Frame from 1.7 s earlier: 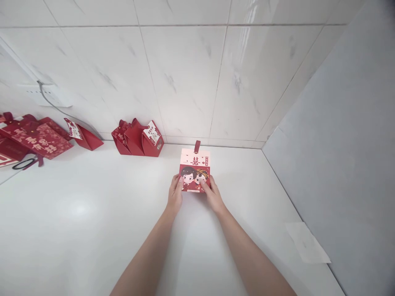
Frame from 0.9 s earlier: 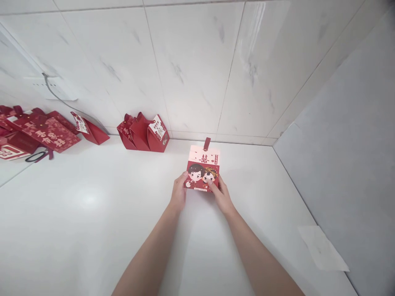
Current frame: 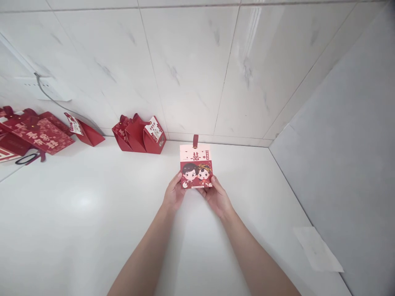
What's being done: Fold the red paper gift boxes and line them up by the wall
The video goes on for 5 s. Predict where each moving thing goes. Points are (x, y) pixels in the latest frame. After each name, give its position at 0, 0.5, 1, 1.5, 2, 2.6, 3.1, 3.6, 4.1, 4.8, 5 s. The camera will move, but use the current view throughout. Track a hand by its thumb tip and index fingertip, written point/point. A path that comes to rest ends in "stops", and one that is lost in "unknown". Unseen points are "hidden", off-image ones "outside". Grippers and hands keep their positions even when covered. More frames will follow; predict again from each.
red gift box with cartoon couple and pink top: (196, 167) (195, 167) (195, 164) (200, 162) (203, 163) (192, 172) (205, 173) (205, 170) stops
left hand: (182, 172)/(188, 169) (181, 172)/(187, 169) (180, 172)/(184, 167) (193, 178)/(187, 167) (186, 175)/(188, 171) (199, 181)/(193, 168) (203, 187)/(199, 169) (194, 183)/(196, 170) (192, 181)/(196, 168) stops
right hand: (213, 176)/(207, 173) (210, 177)/(206, 169) (210, 176)/(206, 168) (211, 175)/(212, 170) (217, 173)/(212, 168) (202, 184)/(204, 172) unknown

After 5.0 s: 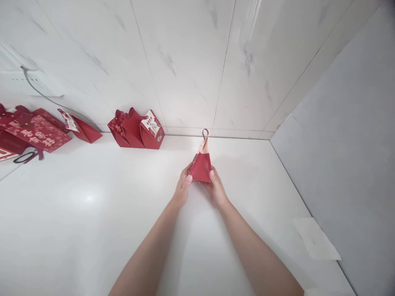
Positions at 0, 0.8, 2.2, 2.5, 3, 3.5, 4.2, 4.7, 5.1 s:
red gift box with cartoon couple and pink top: (201, 165) (191, 156) (176, 160) (196, 164) (198, 169) stops
left hand: (190, 174)/(196, 164) (175, 168)/(190, 162) (175, 169)/(189, 167) (180, 167)/(189, 162) (181, 168)/(193, 163) (196, 175)/(194, 171) (190, 172)/(192, 169) (191, 171)/(192, 169) (188, 171)/(191, 167)
right hand: (211, 170)/(204, 162) (211, 169)/(207, 160) (210, 169)/(201, 170) (208, 171)/(199, 167) (210, 169)/(201, 170) (212, 169)/(208, 163) (206, 173)/(216, 157) (206, 173)/(214, 158) (208, 172)/(212, 159)

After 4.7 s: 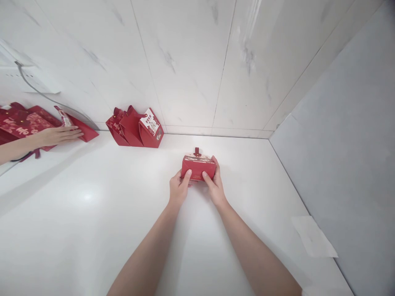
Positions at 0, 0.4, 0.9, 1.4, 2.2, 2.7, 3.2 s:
red gift box with cartoon couple and pink top: (198, 168) (198, 167) (196, 164) (198, 162) (189, 163) (191, 160) hidden
left hand: (190, 170)/(191, 168) (187, 170)/(190, 166) (186, 170)/(187, 166) (184, 168)/(186, 161) (181, 170)/(186, 160) (180, 167)/(186, 162) unknown
right hand: (205, 172)/(213, 157) (208, 171)/(212, 158) (206, 173)/(214, 157) (208, 169)/(212, 157) (207, 170)/(202, 163) (207, 172)/(204, 162) (206, 171)/(201, 166)

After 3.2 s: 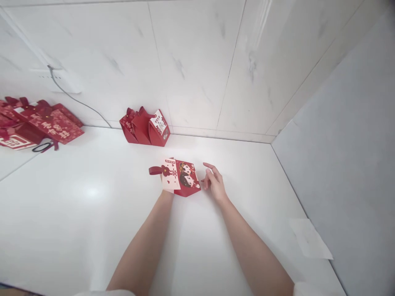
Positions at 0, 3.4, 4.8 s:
red gift box with white label and window: (159, 128) (154, 133) (199, 185)
right hand: (208, 169)/(203, 165) (197, 179)/(195, 182) (205, 173)/(202, 171)

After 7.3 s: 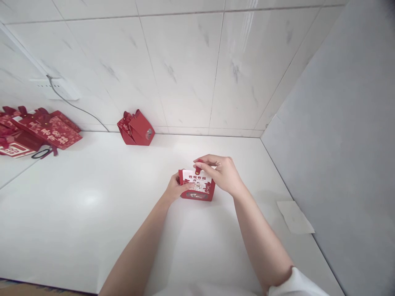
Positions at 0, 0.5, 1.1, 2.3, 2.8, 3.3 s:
right hand: (199, 163)/(197, 168) (221, 175)/(216, 175) (218, 175)/(218, 179) (192, 169)/(185, 173) (194, 172)/(182, 174) (194, 164)/(183, 163)

